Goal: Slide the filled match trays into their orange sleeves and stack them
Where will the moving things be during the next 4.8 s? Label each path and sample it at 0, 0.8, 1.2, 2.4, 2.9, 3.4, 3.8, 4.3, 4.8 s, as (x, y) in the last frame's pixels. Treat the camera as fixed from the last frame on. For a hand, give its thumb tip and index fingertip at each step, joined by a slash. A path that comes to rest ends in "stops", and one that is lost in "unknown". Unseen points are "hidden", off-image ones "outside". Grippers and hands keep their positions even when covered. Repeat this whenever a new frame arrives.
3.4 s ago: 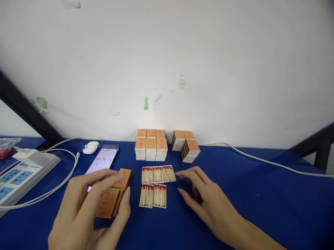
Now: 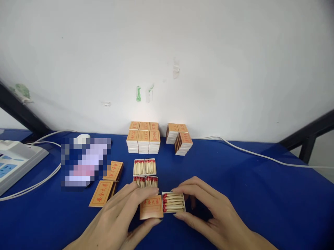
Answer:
white tray of red-tipped matches: (173, 203) (175, 209) (175, 211) hidden hidden hidden hidden hidden hidden
orange matchbox sleeve: (151, 207) (152, 209) (152, 211) hidden hidden (168, 246) (173, 235) (172, 236) (172, 238)
left hand: (153, 215)/(155, 192) (154, 220)/(158, 194) (156, 222)/(159, 197) unknown
right hand: (177, 212)/(173, 196) (179, 226)/(173, 205) (179, 229)/(173, 206) unknown

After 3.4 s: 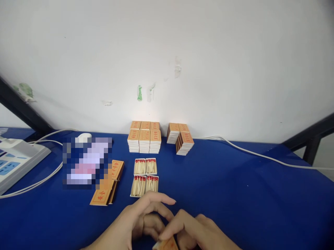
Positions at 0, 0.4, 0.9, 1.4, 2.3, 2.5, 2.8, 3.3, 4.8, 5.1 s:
orange matchbox sleeve: (168, 245) (174, 234) (173, 236) (173, 238) (182, 185) (182, 183) (183, 178) stops
white tray of red-tipped matches: (152, 185) (152, 185) (152, 185) (152, 185) (152, 185) (152, 185) (152, 185) (152, 185) (167, 202) (168, 204)
orange matchbox sleeve: (115, 169) (115, 169) (115, 169) (115, 169) (115, 169) (115, 169) (115, 169) (113, 170) (148, 237) (148, 232)
left hand: outside/(176, 204) outside/(173, 198) (177, 232)/(171, 202) (177, 236)/(171, 202) unknown
right hand: outside/(159, 241) outside/(160, 216) outside/(166, 223) outside/(164, 224) (182, 190)/(179, 175) (182, 190)/(179, 174) (185, 185)/(180, 170) (171, 219)/(155, 199) (175, 209)/(164, 194) (176, 209)/(167, 197)

